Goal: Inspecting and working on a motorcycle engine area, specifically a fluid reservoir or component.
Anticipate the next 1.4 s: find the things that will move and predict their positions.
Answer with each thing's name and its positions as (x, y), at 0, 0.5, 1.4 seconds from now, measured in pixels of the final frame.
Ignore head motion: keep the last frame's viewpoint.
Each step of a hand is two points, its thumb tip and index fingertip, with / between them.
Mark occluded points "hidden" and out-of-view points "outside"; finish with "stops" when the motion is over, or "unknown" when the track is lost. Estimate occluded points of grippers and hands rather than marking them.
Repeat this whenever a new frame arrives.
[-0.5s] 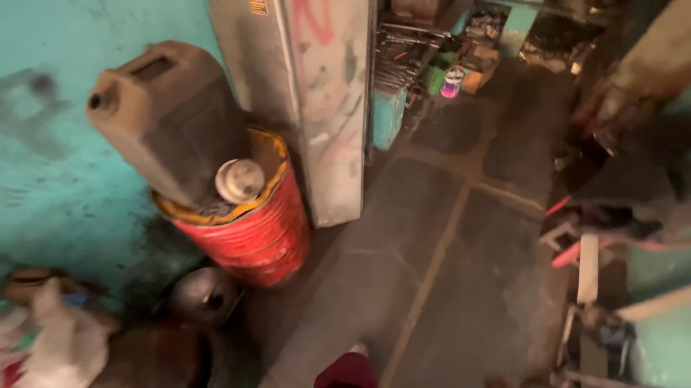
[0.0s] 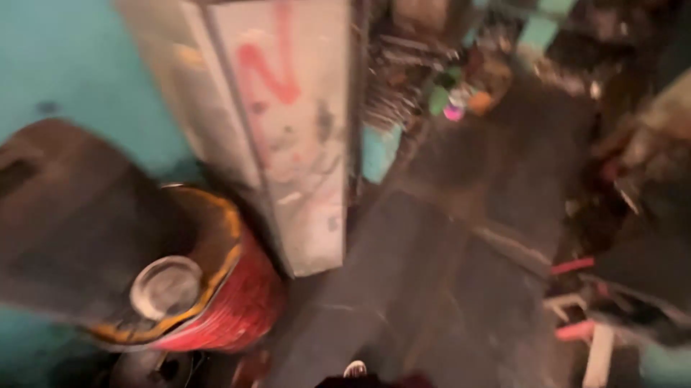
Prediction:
left hand: (278, 344)/(272, 332) (334, 273)/(325, 274) (370, 157)/(362, 162)

